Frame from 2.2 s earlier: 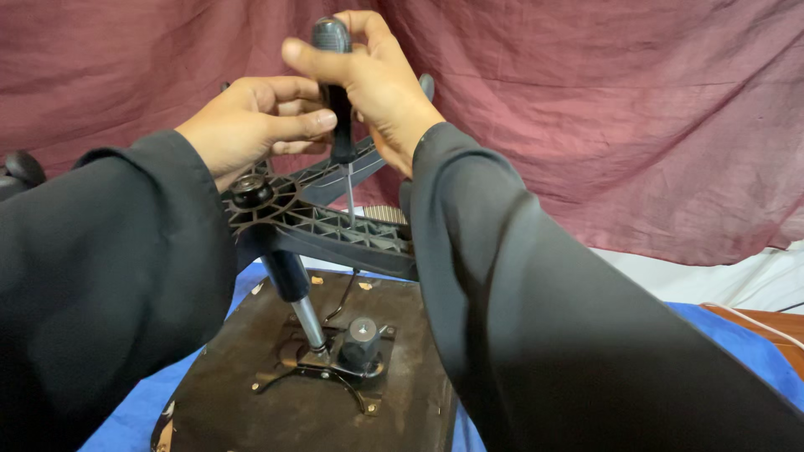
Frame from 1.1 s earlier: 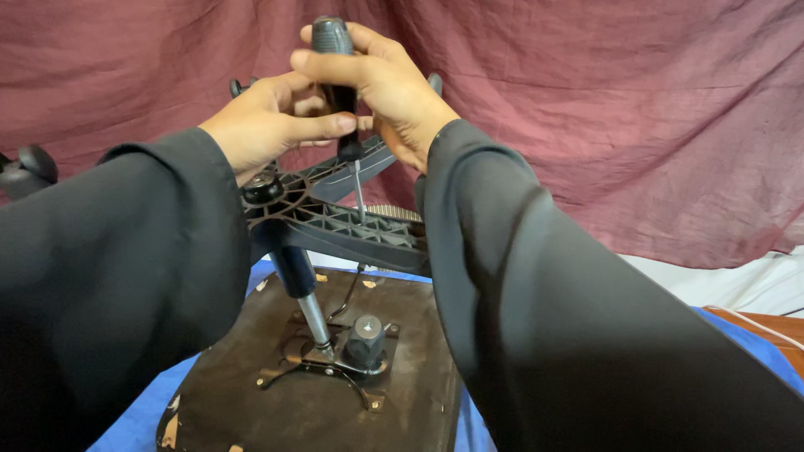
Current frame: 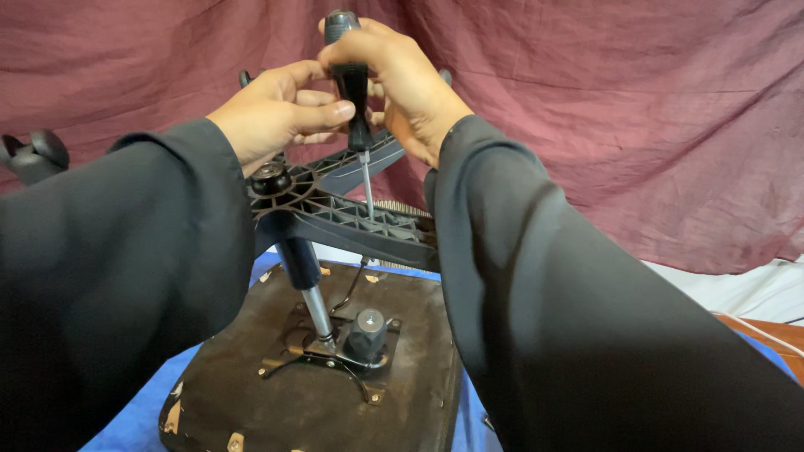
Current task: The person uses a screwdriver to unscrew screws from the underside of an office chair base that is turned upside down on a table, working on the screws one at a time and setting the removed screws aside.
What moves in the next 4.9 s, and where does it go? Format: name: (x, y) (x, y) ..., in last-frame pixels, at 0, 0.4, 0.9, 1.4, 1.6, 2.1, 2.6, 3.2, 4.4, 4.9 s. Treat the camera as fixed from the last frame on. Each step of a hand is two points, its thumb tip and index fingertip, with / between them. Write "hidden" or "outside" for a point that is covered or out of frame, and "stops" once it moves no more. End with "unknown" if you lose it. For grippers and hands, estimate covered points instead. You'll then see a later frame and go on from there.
black-handled screwdriver: (356, 117) (351, 109) (343, 106) (335, 103) (340, 103) (349, 102) (352, 102) (353, 104) (350, 106) (346, 105)
left hand: (349, 107)/(358, 73) (343, 106)/(343, 72) (341, 91)/(352, 64) (334, 96)/(339, 59) (333, 97)/(341, 59) (338, 105)/(340, 76) (346, 104)/(348, 64) (347, 102)/(346, 62) (351, 122)/(353, 73) (347, 113)/(340, 78)
right hand: (333, 49)/(321, 33) (325, 51)/(329, 37) (328, 46)/(335, 48) (320, 53)/(320, 39) (337, 31)/(332, 46) (335, 21)/(325, 37) (340, 18)/(337, 21) (344, 21)/(329, 28) (314, 24)/(311, 34) (313, 48)/(323, 47)

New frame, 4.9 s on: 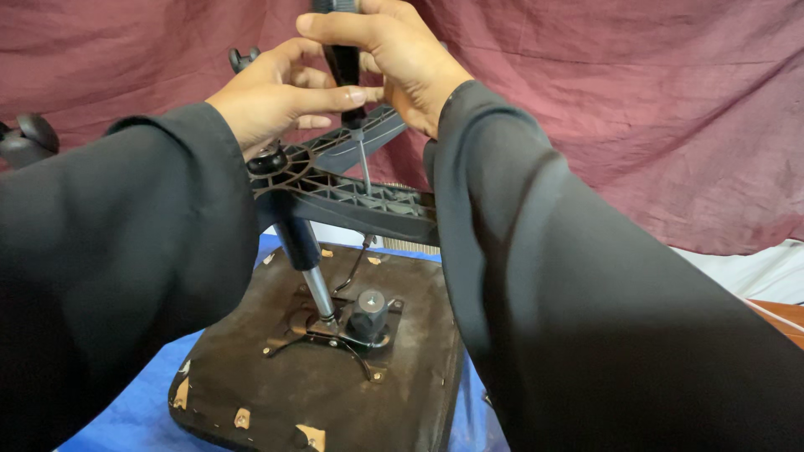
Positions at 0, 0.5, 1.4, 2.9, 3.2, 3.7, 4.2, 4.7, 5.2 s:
black-handled screwdriver: (349, 88) (340, 92) (353, 93) (346, 88) (348, 91) (352, 89) (343, 93) (338, 86) (323, 89)
left hand: (350, 97)/(343, 61) (361, 112)/(354, 84) (357, 97)/(359, 62) (347, 96)/(348, 58) (347, 103)/(344, 77) (340, 95)/(342, 64) (341, 99)/(346, 66) (344, 97)/(354, 56) (342, 97)/(340, 63)
right hand: (313, 27)/(324, 26) (306, 33)/(306, 33) (340, 21)/(315, 41) (341, 34)/(337, 39) (323, 50)/(327, 29) (347, 6)/(326, 36) (335, 17)/(328, 35) (330, 15)/(317, 30) (325, 41)/(324, 15)

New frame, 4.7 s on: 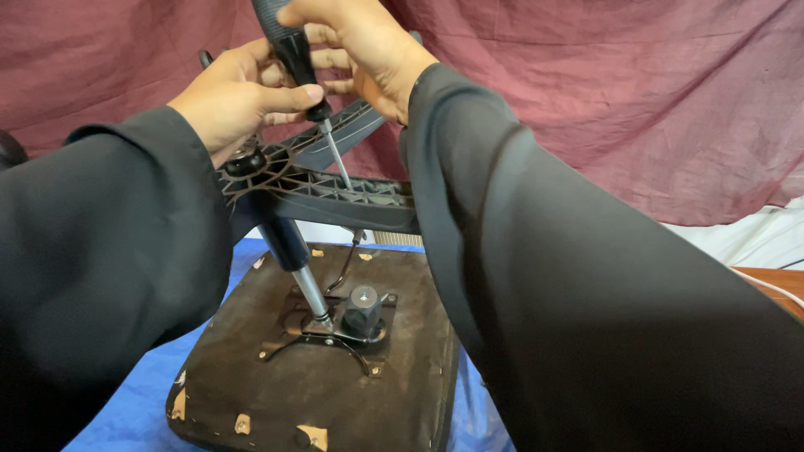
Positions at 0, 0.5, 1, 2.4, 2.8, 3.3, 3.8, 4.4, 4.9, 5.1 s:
black-handled screwdriver: (306, 83) (292, 87) (307, 84) (327, 86) (320, 86) (319, 90) (313, 91) (315, 84) (320, 85) (321, 82)
left hand: (314, 93)/(320, 51) (312, 93)/(307, 59) (325, 99)/(318, 74) (327, 98)/(322, 70) (319, 87)/(324, 53) (321, 85)/(311, 73) (318, 91)/(329, 54) (313, 93)/(316, 55) (319, 94)/(318, 68) (316, 81)/(319, 60)
right hand: (290, 10)/(280, 27) (289, 37)/(287, 12) (279, 42)/(277, 22) outside/(267, 27) (297, 19)/(285, 10) (302, 14)/(290, 32) (292, 21)/(290, 22) (285, 41)/(286, 25) (279, 42)/(284, 31) (289, 22)/(282, 10)

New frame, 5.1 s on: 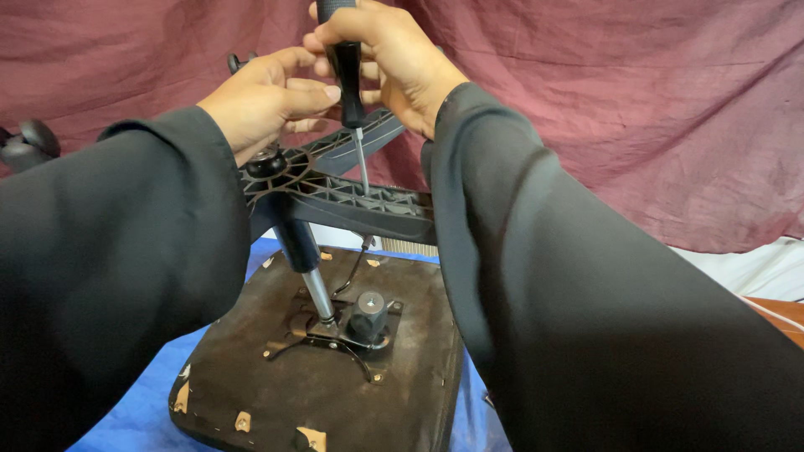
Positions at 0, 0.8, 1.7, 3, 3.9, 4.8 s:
left hand: (345, 88)/(349, 68) (350, 109)/(343, 78) (354, 108)/(358, 77) (355, 102)/(362, 64) (358, 105)/(366, 60) (352, 93)/(354, 72)
right hand: (325, 30)/(318, 18) (334, 11)/(322, 11) (308, 47)/(310, 35) outside/(317, 20) (327, 31)/(324, 19) (345, 25)/(319, 29)

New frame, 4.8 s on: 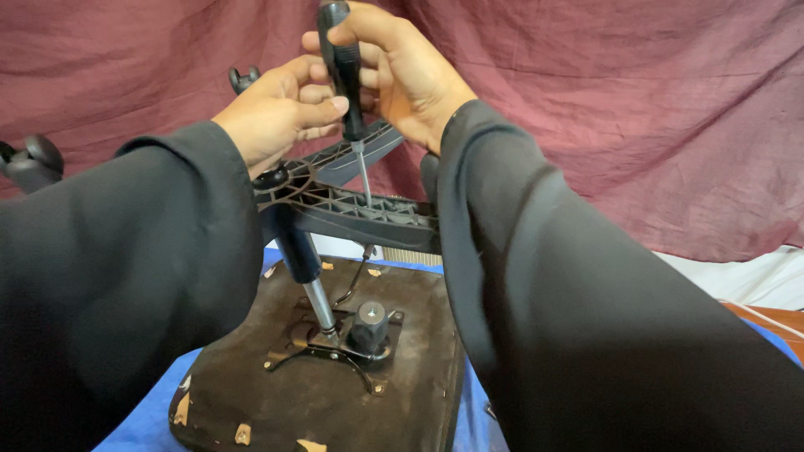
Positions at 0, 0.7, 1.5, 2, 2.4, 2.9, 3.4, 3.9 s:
black-handled screwdriver: (350, 104) (346, 113) (360, 112) (367, 111) (374, 112) (386, 114) (371, 113) (372, 112)
left hand: (350, 102)/(352, 82) (328, 102)/(347, 73) (364, 99)/(385, 63) (361, 119)/(365, 87) (363, 110)/(367, 80) (380, 118)/(368, 77) (366, 107)/(367, 61) (357, 84)/(368, 60)
right hand: (342, 37)/(318, 41) (286, 67)/(326, 18) (328, 23)/(333, 20) (323, 42)/(343, 10) (343, 41)/(361, 1) (375, 14)/outside (358, 17)/outside (368, 20)/outside

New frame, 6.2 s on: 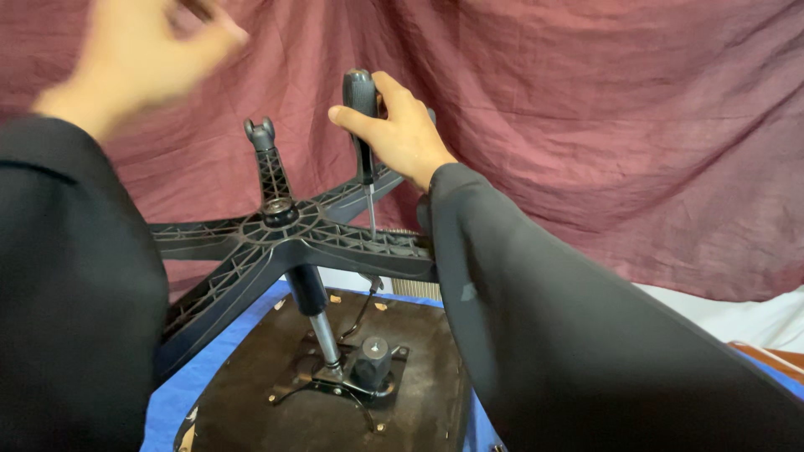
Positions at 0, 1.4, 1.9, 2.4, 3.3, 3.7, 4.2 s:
black-handled screwdriver: (366, 154) (366, 157) (359, 171) (354, 172) (369, 165) (364, 165) (362, 163)
left hand: (246, 42)/(232, 4) (365, 142)/(361, 147) (358, 155)/(351, 158) (353, 162)/(353, 162) (368, 156)/(374, 151) (362, 153)/(372, 155) (345, 158)/(354, 167)
right hand: (331, 112)/(360, 111) outside/(435, 43) unknown

